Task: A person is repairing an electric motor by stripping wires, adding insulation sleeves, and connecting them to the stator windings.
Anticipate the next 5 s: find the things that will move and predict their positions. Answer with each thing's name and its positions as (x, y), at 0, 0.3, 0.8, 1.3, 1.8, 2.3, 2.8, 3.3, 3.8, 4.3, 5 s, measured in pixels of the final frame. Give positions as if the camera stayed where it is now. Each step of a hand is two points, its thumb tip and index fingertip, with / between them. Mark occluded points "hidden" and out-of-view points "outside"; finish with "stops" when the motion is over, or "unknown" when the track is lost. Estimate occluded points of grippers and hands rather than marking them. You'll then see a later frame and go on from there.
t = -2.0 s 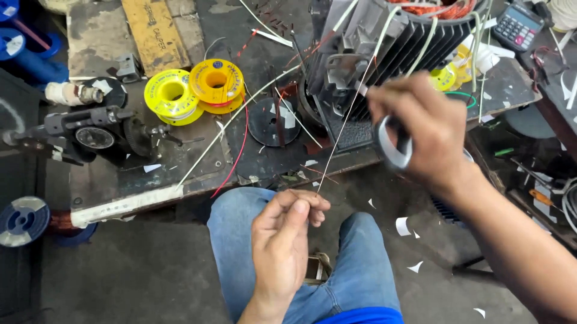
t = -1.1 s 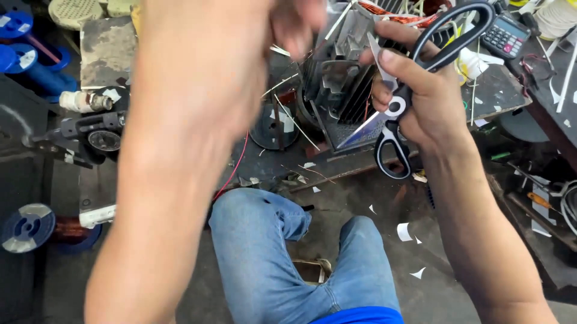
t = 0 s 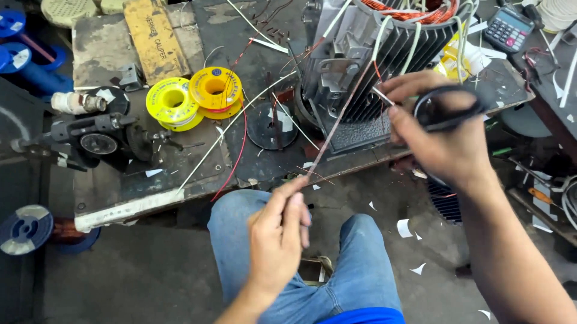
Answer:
black and grey handled scissors: (424, 121) (403, 170) (401, 130) (399, 134) (397, 130) (373, 156) (426, 101) (396, 139) (441, 137) (387, 151) (394, 121)
copper lead wire with white sleeve: (341, 117) (352, 133) (353, 122) (353, 122) (349, 124) (343, 127) (358, 119) (346, 108) (345, 87) (351, 119) (350, 118)
left hand: (298, 199)/(308, 180) (322, 211)/(335, 196) (319, 214)/(333, 199) (319, 214)/(332, 195) (321, 216)/(320, 198) (311, 216)/(324, 202) (332, 222)/(340, 209) (332, 228)/(342, 214) (254, 135)/(273, 151) (302, 200)/(316, 207) (294, 202)/(308, 209)
right hand: (389, 107)/(395, 103) (364, 152)/(368, 135) (379, 123)/(375, 89) (378, 136)/(373, 93) (372, 125)/(375, 85) (358, 122)/(358, 111) (402, 67)/(419, 47) (374, 109)/(382, 70) (409, 116)/(402, 104) (366, 122)/(370, 118) (384, 79)/(389, 77)

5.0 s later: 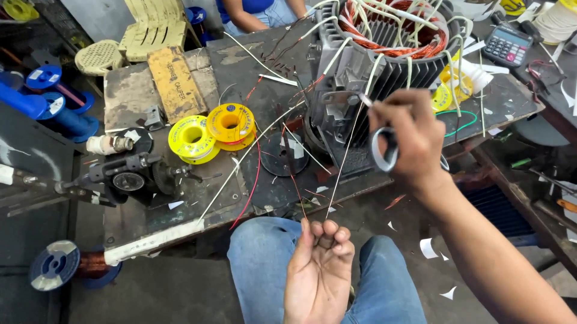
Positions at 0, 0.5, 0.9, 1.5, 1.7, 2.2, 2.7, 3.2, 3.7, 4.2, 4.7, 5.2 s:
black and grey handled scissors: (388, 146) (374, 165) (396, 157) (405, 167) (428, 172) (413, 174) (379, 156) (381, 147) (398, 129) (396, 150) (384, 162) (378, 134)
copper lead wire with white sleeve: (349, 144) (347, 142) (342, 140) (360, 95) (353, 102) (352, 120) (344, 130) (343, 130) (345, 126) (339, 95) (345, 134) (339, 131)
left hand: (302, 225)/(315, 231) (300, 224)/(316, 230) (292, 226)/(315, 225) (309, 109)/(306, 68) (280, 141)/(291, 122) (329, 185)/(342, 166) (319, 194)/(334, 165) (319, 197)/(337, 166) (316, 199)/(330, 168) (293, 137)/(280, 94) (313, 181)/(329, 179) (301, 181)/(315, 180)
right hand: (374, 109)/(379, 107) (359, 125)/(365, 123) (380, 122)/(381, 103) (385, 142)/(374, 130) (396, 158)/(388, 144) (393, 154)/(387, 128) (356, 118)/(354, 114) (359, 107)/(358, 107) (370, 99)/(373, 100) (375, 120)/(372, 113) (360, 132)/(364, 127) (362, 97)/(366, 100)

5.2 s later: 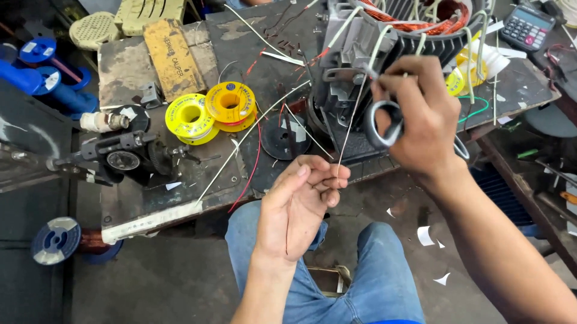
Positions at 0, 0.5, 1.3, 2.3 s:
black and grey handled scissors: (395, 121) (395, 123) (392, 159) (430, 271)
copper lead wire with white sleeve: (352, 117) (346, 112) (344, 106) (391, 114)
left hand: (309, 170)/(324, 169) (333, 189)/(326, 168) (347, 206)/(328, 167) (354, 120)/(358, 129)
right hand: (379, 80)/(384, 83) (375, 97)/(384, 85) (362, 132)/(382, 82) (403, 258)/(386, 228)

